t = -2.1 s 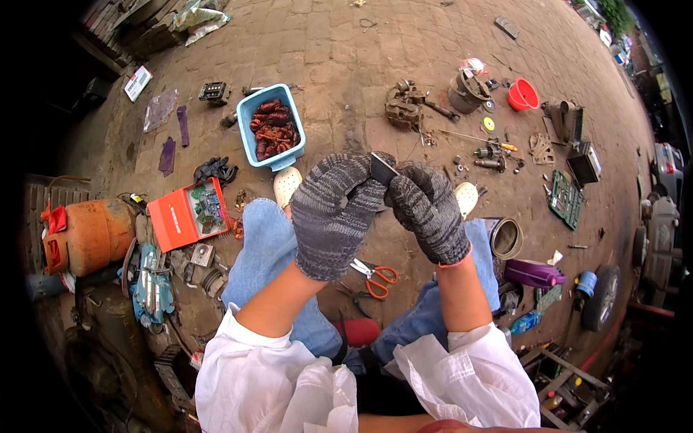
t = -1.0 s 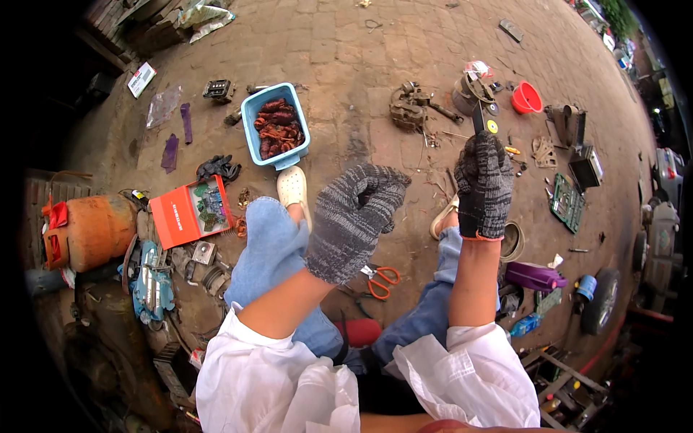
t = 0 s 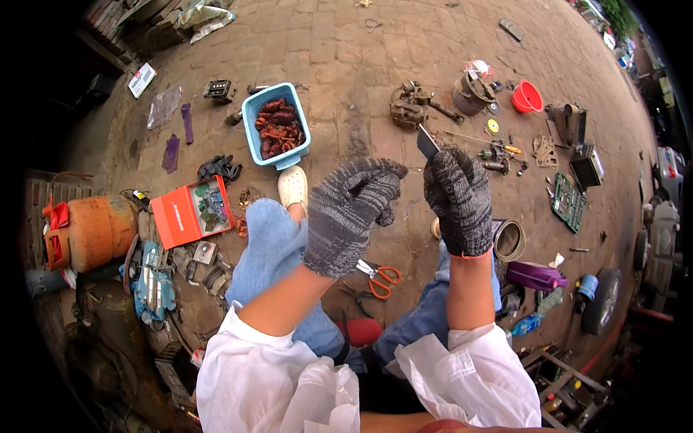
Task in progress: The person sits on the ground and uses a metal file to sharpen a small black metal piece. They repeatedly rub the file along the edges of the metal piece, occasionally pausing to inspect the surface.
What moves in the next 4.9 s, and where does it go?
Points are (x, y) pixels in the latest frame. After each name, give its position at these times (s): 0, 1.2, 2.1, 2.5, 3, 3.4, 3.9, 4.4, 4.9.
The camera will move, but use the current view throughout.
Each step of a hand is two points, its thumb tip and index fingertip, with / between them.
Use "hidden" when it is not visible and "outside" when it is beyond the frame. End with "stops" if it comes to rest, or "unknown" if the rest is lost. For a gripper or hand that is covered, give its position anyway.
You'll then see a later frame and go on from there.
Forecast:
flat black metal blade: (428, 144) (423, 144) (442, 138) (445, 141) (456, 143) (457, 143) (412, 163) (392, 169) (390, 166)
left hand: (387, 185)/(395, 171) (387, 184)/(394, 194) (396, 182)/(400, 174) (400, 183)/(403, 175) (403, 183)/(408, 172) (408, 189)/(410, 171) (386, 181)/(391, 171) (377, 176)/(381, 173) (385, 180)/(392, 177)
right hand: (435, 159)/(431, 170) (424, 162)/(416, 158) (426, 165)/(423, 159) (427, 169)/(423, 161) (433, 172)/(431, 164) (438, 170)/(435, 161) (426, 178)/(418, 185) (411, 182)/(408, 189) (411, 180)/(405, 185)

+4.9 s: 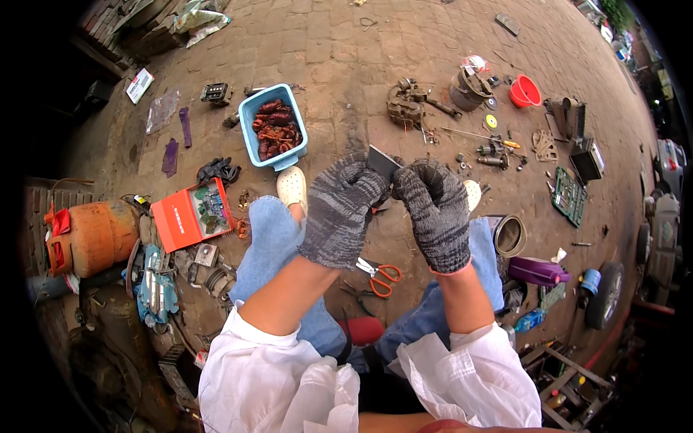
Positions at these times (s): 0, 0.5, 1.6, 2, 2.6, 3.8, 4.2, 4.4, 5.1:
flat black metal blade: (383, 163) (460, 124) (381, 162) (451, 118) (373, 180) (375, 164) (439, 134) (422, 147) (471, 140)
thin copper wire: hidden (428, 180) (430, 193) (431, 198) hidden hidden hidden hidden (422, 184)
left hand: (378, 177)/(385, 174) (398, 193)/(405, 180) (385, 198)/(381, 187) (395, 206)/(399, 193) (367, 177)/(386, 162) (380, 192)/(381, 177) (373, 174)/(382, 160) (388, 187)/(392, 172) (398, 203)/(404, 185)
right hand: (404, 176)/(398, 182) (457, 149)/(451, 152) (401, 175)/(395, 174) (457, 142)/(447, 147) (397, 183)/(395, 190) (394, 173)/(390, 179) (429, 155)/(429, 153) (406, 168)/(411, 155) (450, 165)/(450, 159)

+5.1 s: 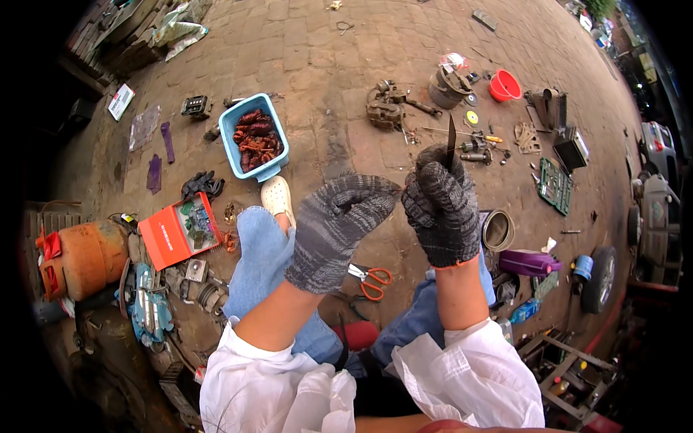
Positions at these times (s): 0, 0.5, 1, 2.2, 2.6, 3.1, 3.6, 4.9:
flat black metal blade: (450, 141) (459, 142) (446, 143) (366, 170) (363, 168) (362, 174) stops
left hand: (380, 209)/(385, 190) (392, 216)/(394, 195) (383, 208)/(391, 189) (364, 207)/(365, 191) (361, 204)/(365, 188) (362, 195)/(365, 175) (362, 193)/(367, 172) (359, 194)/(362, 180)
right hand: (430, 167)/(430, 161) (436, 166)/(432, 157) (427, 163)/(427, 156) (385, 188)/(381, 181) (383, 183)/(380, 189) (389, 180)/(385, 190) (384, 182)/(379, 189) (381, 184)/(378, 189)

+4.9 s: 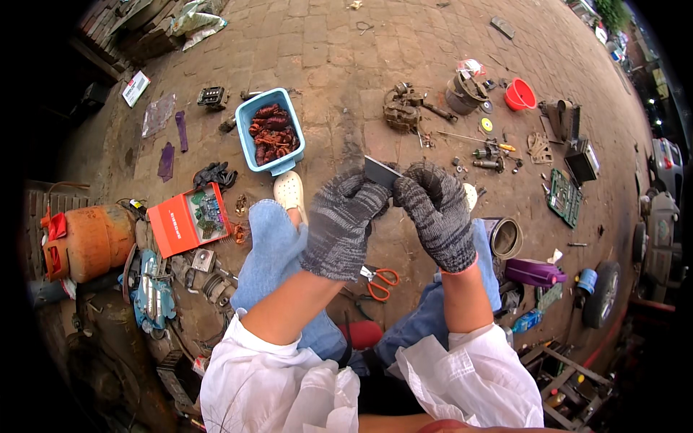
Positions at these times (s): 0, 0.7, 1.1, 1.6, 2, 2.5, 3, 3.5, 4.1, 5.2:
flat black metal blade: (380, 173) (382, 177) (380, 175) (382, 175) (391, 167) (387, 179) (385, 177) (387, 177) (455, 142) (414, 168)
thin copper wire: hidden hidden hidden hidden hidden (400, 153) hidden hidden (420, 172) hidden
left hand: (380, 192)/(383, 179) (384, 193)/(382, 173) (385, 196)/(385, 178) (385, 196)/(388, 180) (389, 200)/(390, 184) (388, 200)/(394, 177) (385, 192)/(398, 175) (386, 197)/(390, 181) (396, 205)/(402, 181) (387, 198)/(389, 179)
right hand: (402, 184)/(399, 189) (406, 183)/(403, 191) (400, 187)/(398, 195) (402, 184)/(399, 192) (415, 174)/(409, 182) (410, 185)/(406, 191) (402, 191)/(403, 183) (405, 189)/(406, 180) (462, 156)/(454, 173) (413, 197)/(416, 177)

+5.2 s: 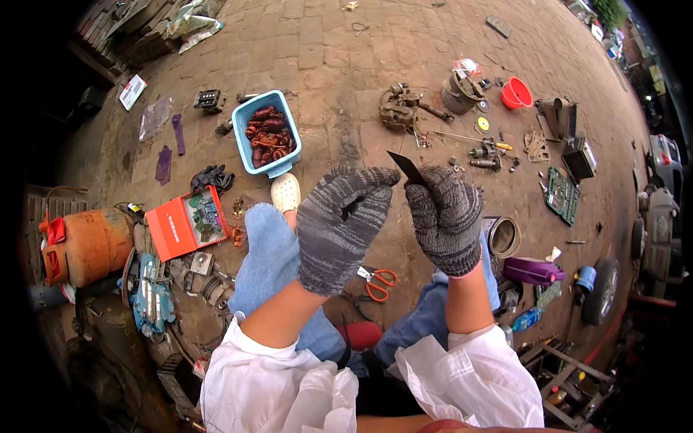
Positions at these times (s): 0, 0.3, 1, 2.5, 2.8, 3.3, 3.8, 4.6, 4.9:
flat black metal blade: (408, 169) (386, 181) (382, 175) (375, 183) (431, 138) (381, 197) (378, 179) (378, 203) (374, 190)
thin copper wire: hidden hidden hidden hidden (412, 154) (381, 187) (373, 181) (367, 191) (368, 180)
left hand: (382, 199)/(383, 180) (379, 200)/(378, 186) (378, 193)/(382, 186) (362, 183)/(378, 160) (378, 198)/(393, 168) (381, 196)/(387, 161) (381, 208)/(382, 156) (365, 196)/(365, 137) (368, 205)/(371, 152)
right hand: (409, 197)/(411, 178) (401, 201)/(403, 188) (396, 200)/(397, 181) (384, 196)/(384, 180) (433, 159)/(430, 155) (392, 201)/(391, 189) (389, 204)/(393, 188) (391, 214)/(394, 198) (385, 210)/(392, 195)

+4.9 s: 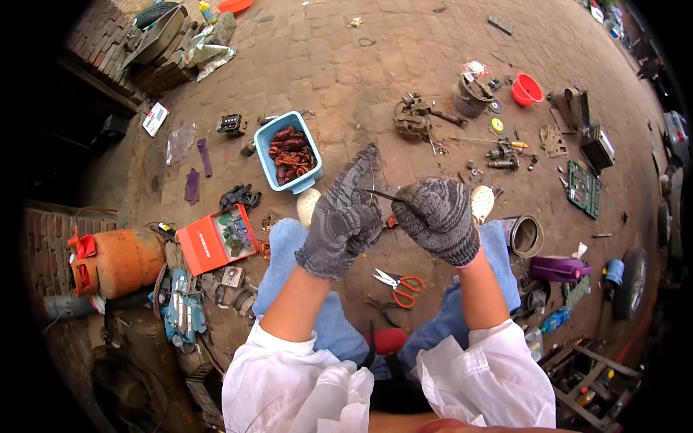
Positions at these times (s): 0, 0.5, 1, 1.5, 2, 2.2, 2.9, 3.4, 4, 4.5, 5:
flat black metal blade: (382, 195) (404, 164) (419, 162) (438, 155) (456, 139) (402, 193) (373, 194) (437, 152) (398, 168) (419, 162) (436, 152)
thin copper wire: (375, 186) (382, 192) (395, 205) (402, 195) (384, 186) (378, 183) hidden hidden (374, 183) hidden hidden
left hand: (375, 208)/(377, 160) (382, 210)/(376, 155) (389, 224)/(377, 153) (401, 211)/(393, 165) (380, 200)/(346, 146) (373, 192)/(346, 142) (368, 190)/(359, 146) (359, 199)/(358, 142) (375, 209)/(373, 154) (374, 207)/(353, 146) (381, 215)/(367, 163)
right hand: (394, 213)/(399, 199) (409, 183)/(413, 175) (403, 186)/(402, 177) (416, 175)/(418, 168) (455, 159)/(445, 157) (418, 203)/(414, 192) (391, 213)/(391, 197) (429, 186)/(437, 169) (413, 185)/(416, 180) (408, 185)/(413, 177) (421, 174)/(416, 170)

